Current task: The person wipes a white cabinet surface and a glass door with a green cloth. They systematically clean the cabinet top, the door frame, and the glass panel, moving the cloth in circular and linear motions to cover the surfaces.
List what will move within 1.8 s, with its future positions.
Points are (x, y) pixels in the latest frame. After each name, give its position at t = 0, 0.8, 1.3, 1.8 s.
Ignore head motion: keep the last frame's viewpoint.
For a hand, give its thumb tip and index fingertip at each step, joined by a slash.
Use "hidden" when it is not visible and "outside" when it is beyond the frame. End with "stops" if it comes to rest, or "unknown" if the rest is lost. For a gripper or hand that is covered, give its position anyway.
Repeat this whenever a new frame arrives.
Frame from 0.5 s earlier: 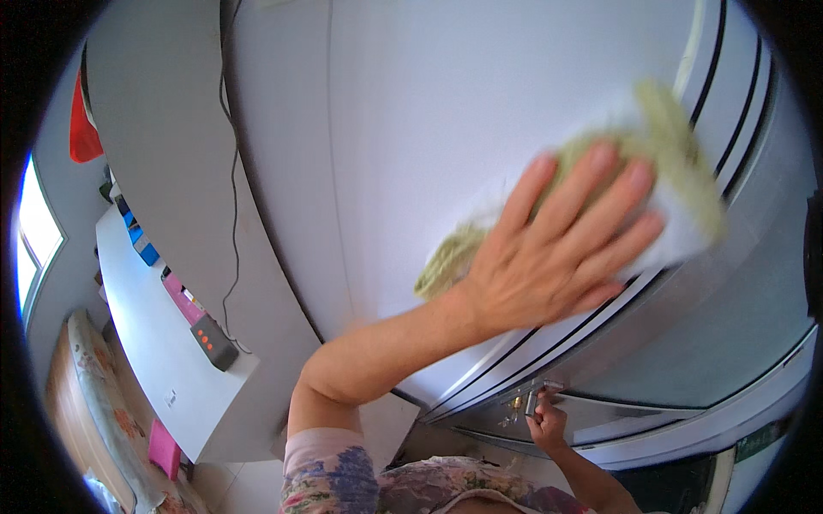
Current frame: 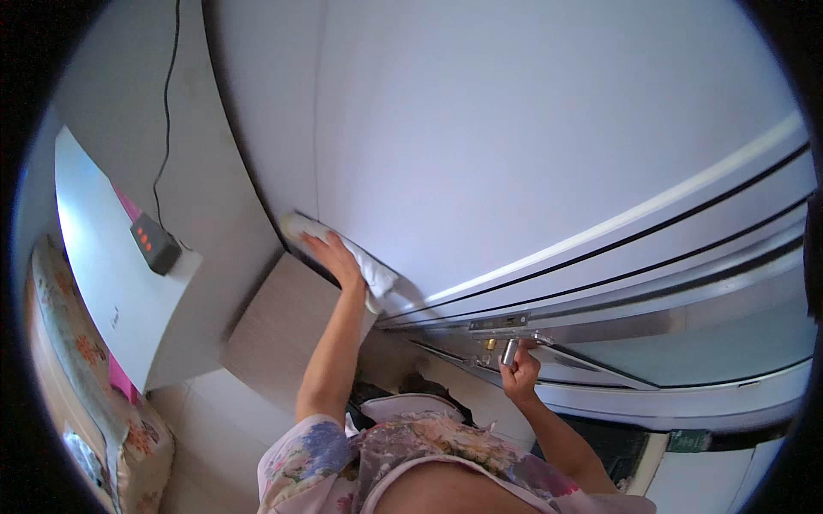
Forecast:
green and white cloth: (354, 261) (312, 234) (296, 181) (423, 331)
left hand: (331, 232)/(308, 232) (280, 203)/(271, 209) (272, 142)/(238, 140) (388, 306)/(401, 310)

